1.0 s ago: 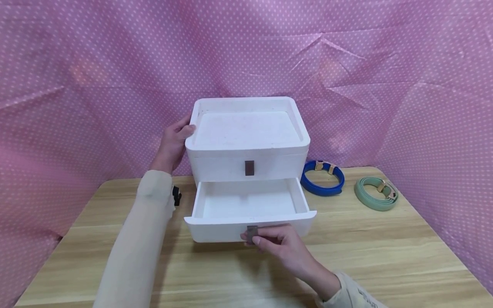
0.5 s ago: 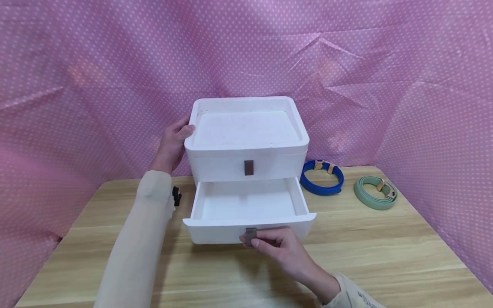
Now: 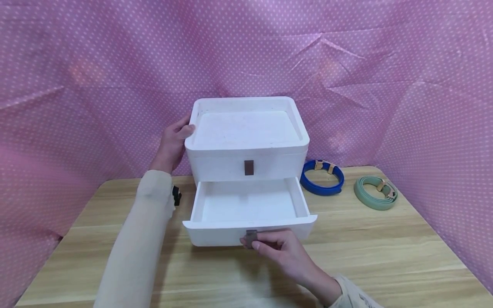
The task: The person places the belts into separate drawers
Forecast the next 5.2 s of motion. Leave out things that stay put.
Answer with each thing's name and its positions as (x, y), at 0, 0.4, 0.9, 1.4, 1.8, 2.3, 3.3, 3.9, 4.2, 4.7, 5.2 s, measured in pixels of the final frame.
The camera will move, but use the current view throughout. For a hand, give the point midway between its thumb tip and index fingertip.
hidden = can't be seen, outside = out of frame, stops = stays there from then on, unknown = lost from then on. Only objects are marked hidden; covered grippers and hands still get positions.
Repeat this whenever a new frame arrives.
coiled blue belt: (322, 177) (322, 177) (322, 177) (322, 177) (322, 177) (322, 177) (322, 177) (322, 174) (322, 171) (328, 173) (341, 173)
right hand: (244, 239) (243, 237) (243, 241) (241, 244) (252, 260) (304, 249) (316, 187) (316, 190) (320, 182) (331, 181) (346, 185)

